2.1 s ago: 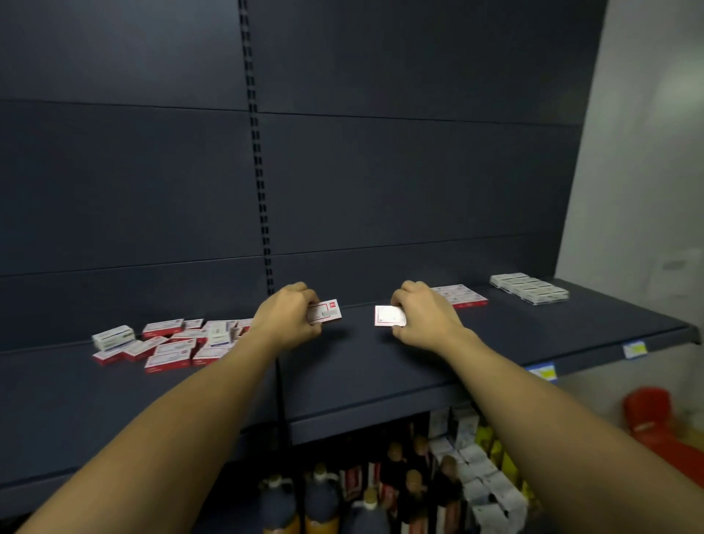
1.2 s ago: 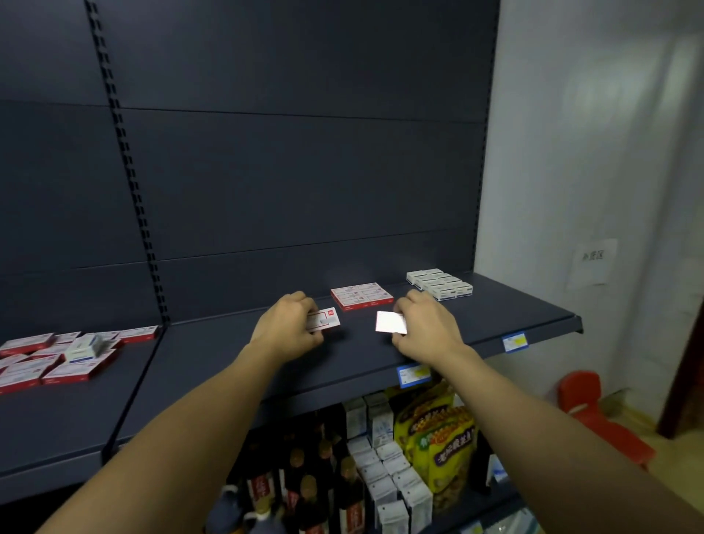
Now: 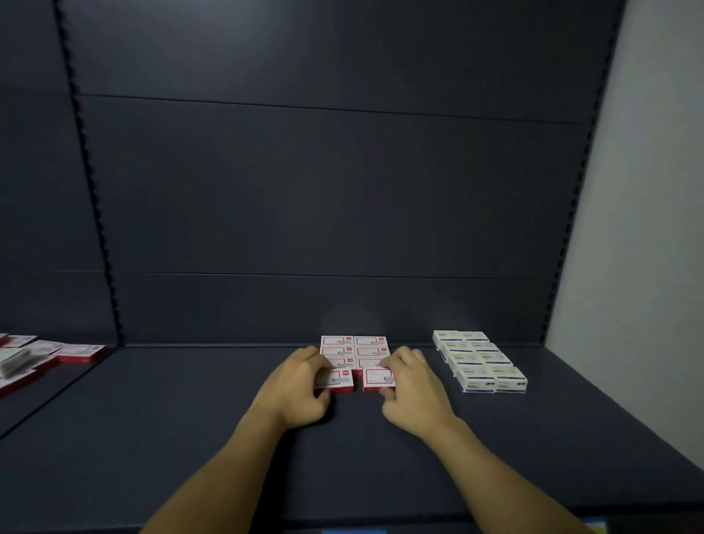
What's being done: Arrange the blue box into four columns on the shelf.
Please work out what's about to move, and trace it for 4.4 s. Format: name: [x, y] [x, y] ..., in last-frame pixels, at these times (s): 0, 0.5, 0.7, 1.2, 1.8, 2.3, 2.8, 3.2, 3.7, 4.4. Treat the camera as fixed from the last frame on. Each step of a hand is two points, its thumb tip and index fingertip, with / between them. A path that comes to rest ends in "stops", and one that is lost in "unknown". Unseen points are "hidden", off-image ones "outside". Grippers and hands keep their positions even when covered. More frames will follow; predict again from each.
left hand: [329, 391]/[331, 369] [328, 391]/[333, 369] [330, 388]/[336, 365] [331, 389]/[335, 367] [333, 383]/[330, 360] [335, 382]/[331, 357] [256, 383]/[253, 361] [89, 413]/[94, 401] outside outside
right hand: [385, 388]/[380, 361] [379, 388]/[377, 362] [379, 388]/[377, 362] [377, 390]/[376, 364] [378, 385]/[384, 362] [377, 385]/[383, 362] [360, 387]/[364, 353] [247, 388]/[257, 360] [102, 403]/[117, 372] outside/[16, 358]

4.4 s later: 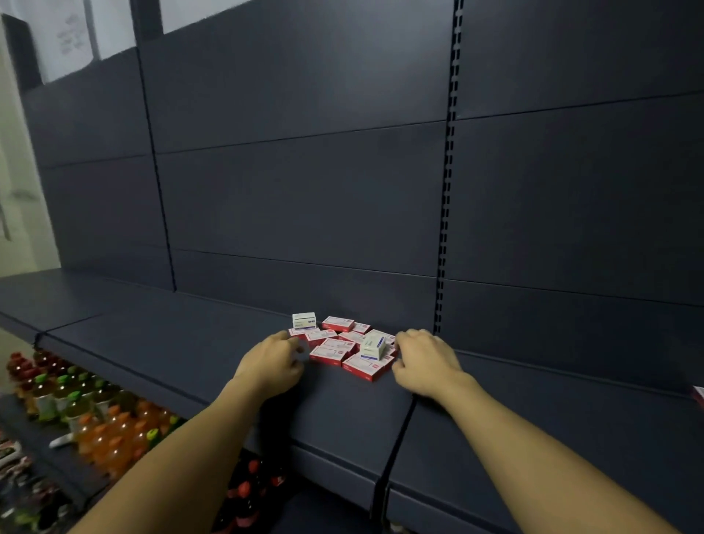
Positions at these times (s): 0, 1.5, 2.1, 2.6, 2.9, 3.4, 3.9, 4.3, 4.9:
red and white medicine box: [328, 355] [331, 359] [322, 344] [384, 346] [467, 381] outside outside outside outside
red and white medicine box: [363, 367] [370, 371] [393, 378] [469, 378] [613, 429] outside outside outside outside
left hand: [300, 356]/[303, 348] [328, 367]/[328, 352] [317, 353]/[323, 338] [380, 356]/[383, 336] [460, 391]/[465, 369] outside/[694, 472] outside outside outside
right hand: [399, 356]/[400, 347] [361, 381]/[377, 352] [391, 386]/[396, 367] [464, 392]/[476, 368] [619, 454]/[627, 418] outside outside outside outside

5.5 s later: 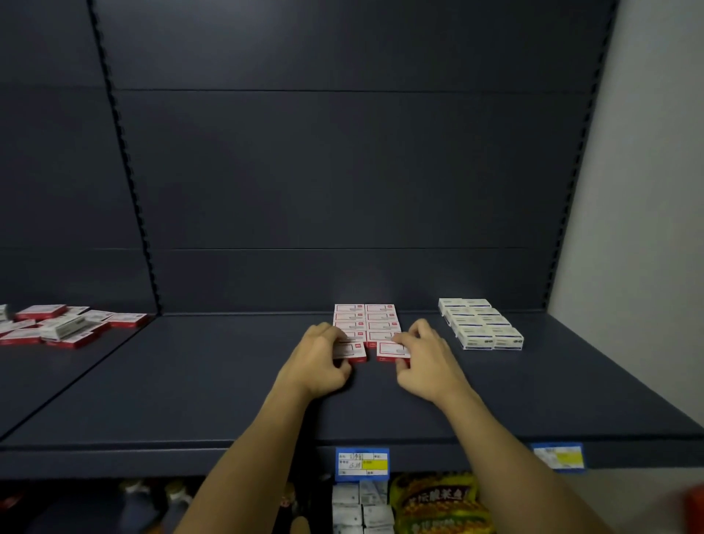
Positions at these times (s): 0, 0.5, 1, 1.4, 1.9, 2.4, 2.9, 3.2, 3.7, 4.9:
white and blue medicine box: outside outside outside outside outside outside outside outside outside [16, 298]
white and blue medicine box: [62, 326] [62, 326] [62, 326] [62, 326] [62, 326] [62, 326] [62, 326] [62, 326] [62, 326] [68, 289]
left hand: [346, 360]/[345, 336] [349, 353]/[334, 332] [349, 354]/[336, 332] [327, 360]/[322, 348] [239, 364]/[230, 347] [89, 383]/[85, 367] outside outside outside [1, 306]/[11, 283]
right hand: [400, 360]/[393, 335] [394, 356]/[407, 338] [388, 356]/[399, 335] [389, 356]/[403, 339] [336, 354]/[340, 328] [217, 361]/[226, 339] [90, 371]/[111, 348] [62, 356]/[79, 336] [69, 326]/[52, 306] [67, 298]/[67, 279]

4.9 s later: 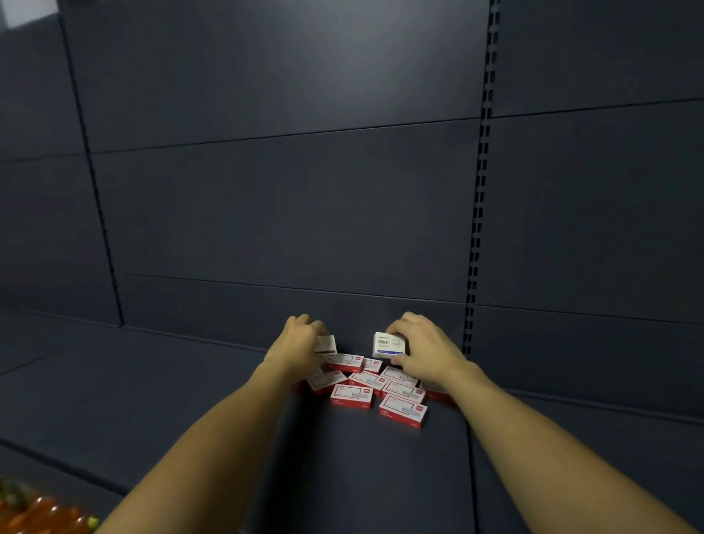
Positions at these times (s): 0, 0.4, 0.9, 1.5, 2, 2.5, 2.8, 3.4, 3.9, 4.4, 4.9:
white and blue medicine box: [322, 345] [381, 342] [497, 365] outside outside outside outside outside outside outside outside
white and blue medicine box: [389, 346] [425, 362] [581, 395] outside hidden hidden hidden outside outside outside outside
left hand: [320, 356]/[324, 329] [381, 355]/[380, 328] [494, 379]/[497, 351] outside outside outside outside outside outside outside outside
right hand: [391, 357]/[387, 334] [425, 377]/[424, 355] [592, 410]/[585, 384] outside unknown

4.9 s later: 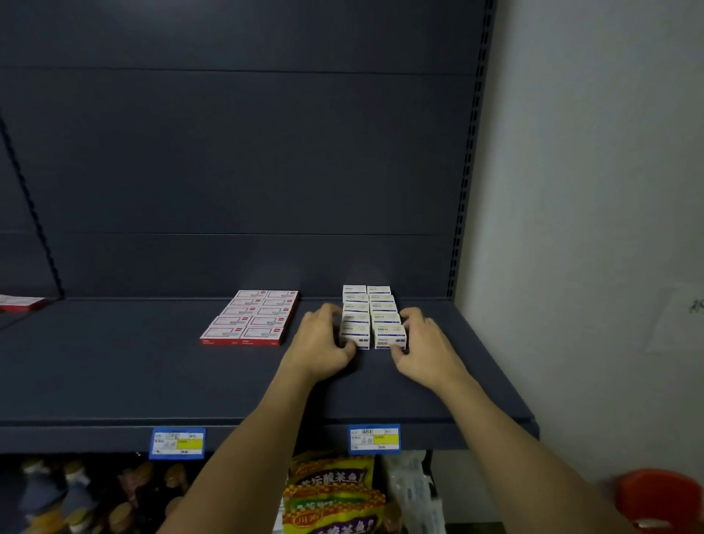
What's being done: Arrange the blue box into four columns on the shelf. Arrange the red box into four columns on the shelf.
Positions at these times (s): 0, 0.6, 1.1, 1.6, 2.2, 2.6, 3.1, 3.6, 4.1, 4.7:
left hand: [352, 340]/[343, 312] [359, 343]/[347, 315] [365, 340]/[347, 311] [360, 340]/[349, 314] [310, 344]/[299, 315] [186, 333]/[170, 327] outside outside outside outside
right hand: [392, 344]/[396, 317] [389, 341]/[401, 338] [392, 339]/[404, 336] [393, 339]/[404, 332] [391, 318]/[404, 305] [319, 326]/[323, 300] [143, 338]/[157, 313] [14, 343]/[40, 318] outside outside

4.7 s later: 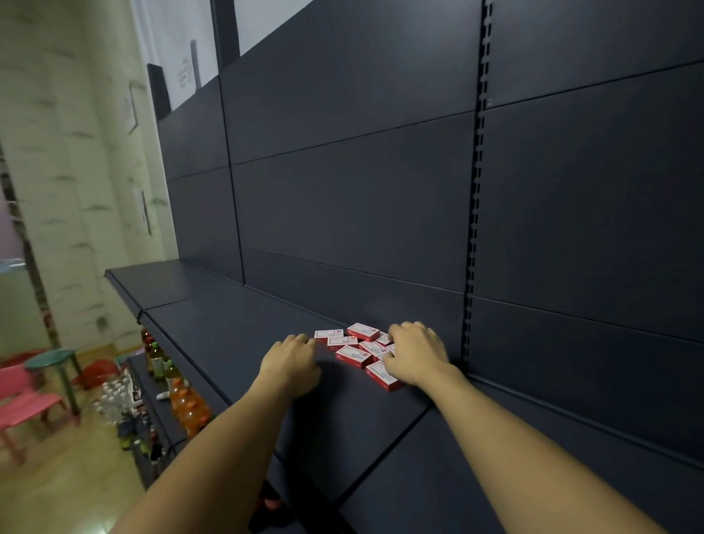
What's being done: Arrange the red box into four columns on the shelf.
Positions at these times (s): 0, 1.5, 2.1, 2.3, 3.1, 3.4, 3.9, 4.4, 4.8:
red and white medicine box: [328, 335] [326, 334] [316, 323] [345, 323] [474, 367] [575, 431] outside outside outside
red and white medicine box: [353, 356] [344, 357] [366, 333] [393, 333] [571, 427] outside outside outside outside
left hand: [316, 360]/[314, 343] [324, 338]/[321, 334] [313, 327]/[316, 314] [340, 330]/[348, 303] [457, 378]/[467, 352] [553, 442]/[568, 410] outside outside outside
right hand: [388, 349]/[393, 337] [330, 360]/[352, 352] [355, 341]/[371, 324] [381, 342]/[397, 322] [578, 451]/[586, 427] outside outside outside outside

